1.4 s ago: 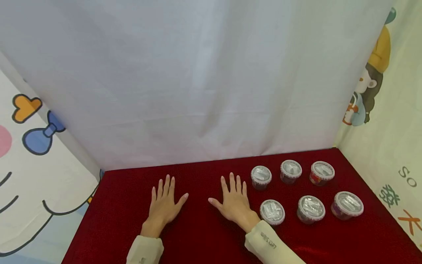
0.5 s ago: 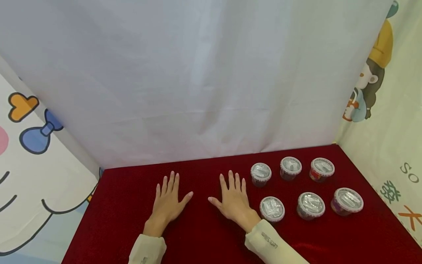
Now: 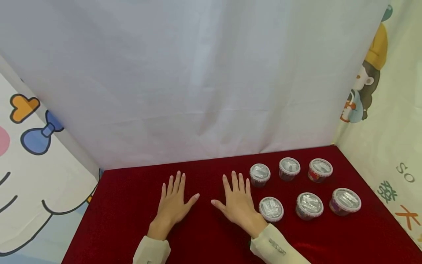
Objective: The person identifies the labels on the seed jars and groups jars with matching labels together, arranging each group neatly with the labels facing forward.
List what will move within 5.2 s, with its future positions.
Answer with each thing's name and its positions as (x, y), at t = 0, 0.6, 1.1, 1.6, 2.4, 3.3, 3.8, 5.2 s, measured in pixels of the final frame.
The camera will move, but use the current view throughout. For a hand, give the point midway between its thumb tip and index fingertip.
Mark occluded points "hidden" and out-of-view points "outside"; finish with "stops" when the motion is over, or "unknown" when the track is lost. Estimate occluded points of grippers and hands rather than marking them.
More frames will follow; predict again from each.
small seed jar with red label: (271, 210) (271, 210) (271, 210) (271, 210) (271, 210) (271, 210) (270, 208) (254, 207)
left hand: (190, 181) (201, 183) (213, 187) (224, 191) (238, 195) (253, 199) (259, 203) (246, 199)

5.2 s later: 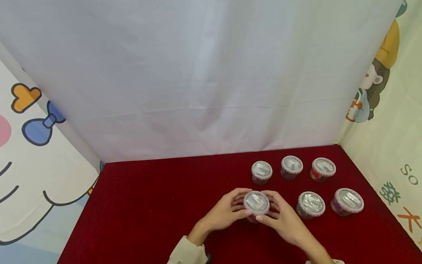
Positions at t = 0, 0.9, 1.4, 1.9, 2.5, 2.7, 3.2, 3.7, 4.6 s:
small seed jar with red label: (256, 205) (246, 202) (246, 202) (244, 202) (241, 202) (241, 202) (239, 202) (238, 202) (235, 199)
left hand: (247, 196) (238, 190) (236, 189) (235, 188) (233, 189) (232, 188) (231, 190) (230, 187) (227, 186)
right hand: (253, 199) (246, 191) (246, 191) (244, 190) (241, 189) (241, 188) (238, 188) (239, 187) (237, 185)

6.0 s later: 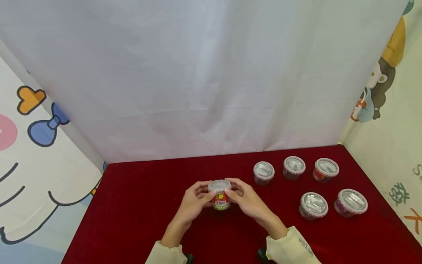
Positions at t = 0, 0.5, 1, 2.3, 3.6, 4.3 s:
small seed jar with red label: (220, 194) (201, 190) (185, 187) (166, 183) (159, 181) (159, 183)
left hand: (212, 183) (193, 181) (179, 179) (161, 175) (154, 177) (149, 174)
right hand: (222, 181) (203, 178) (188, 176) (170, 173) (163, 175) (169, 171)

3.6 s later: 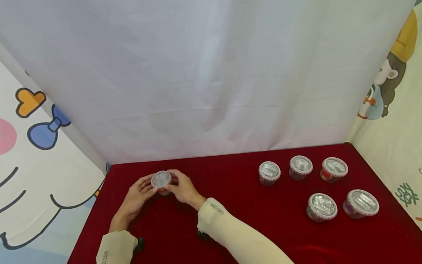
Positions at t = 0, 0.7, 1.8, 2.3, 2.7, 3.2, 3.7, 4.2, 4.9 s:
left hand: (158, 178) (152, 176) (176, 171) (195, 173) (205, 174) (216, 176) (227, 176) (237, 175) (247, 171)
right hand: (166, 176) (173, 172) (207, 162) (221, 162) (232, 163) (246, 162) (260, 163) (271, 165) (272, 171)

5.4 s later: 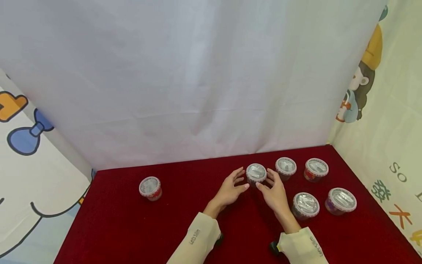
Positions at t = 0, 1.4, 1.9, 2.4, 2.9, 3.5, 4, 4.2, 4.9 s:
small seed jar with teal label: (256, 175) (248, 181) (241, 186) (235, 187) (233, 188) (230, 189) (227, 190) stops
left hand: (241, 173) (236, 175) (233, 175) (228, 176) (224, 176) (221, 179) (219, 179) stops
right hand: (257, 173) (246, 175) (242, 177) (236, 176) (234, 176) (230, 177) (230, 177) (228, 178) (226, 178)

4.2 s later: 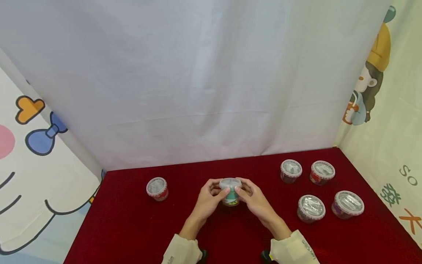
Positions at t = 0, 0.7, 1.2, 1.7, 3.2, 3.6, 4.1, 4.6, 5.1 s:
small seed jar with teal label: (230, 191) (229, 192) (228, 192) (226, 193) (210, 183) stops
left hand: (223, 181) (222, 181) (221, 181) (217, 182) (203, 176) (203, 176) (203, 177) (202, 178) (206, 176)
right hand: (232, 179) (231, 179) (230, 179) (228, 180) (213, 173) (212, 173) (213, 174) (215, 175) (225, 174)

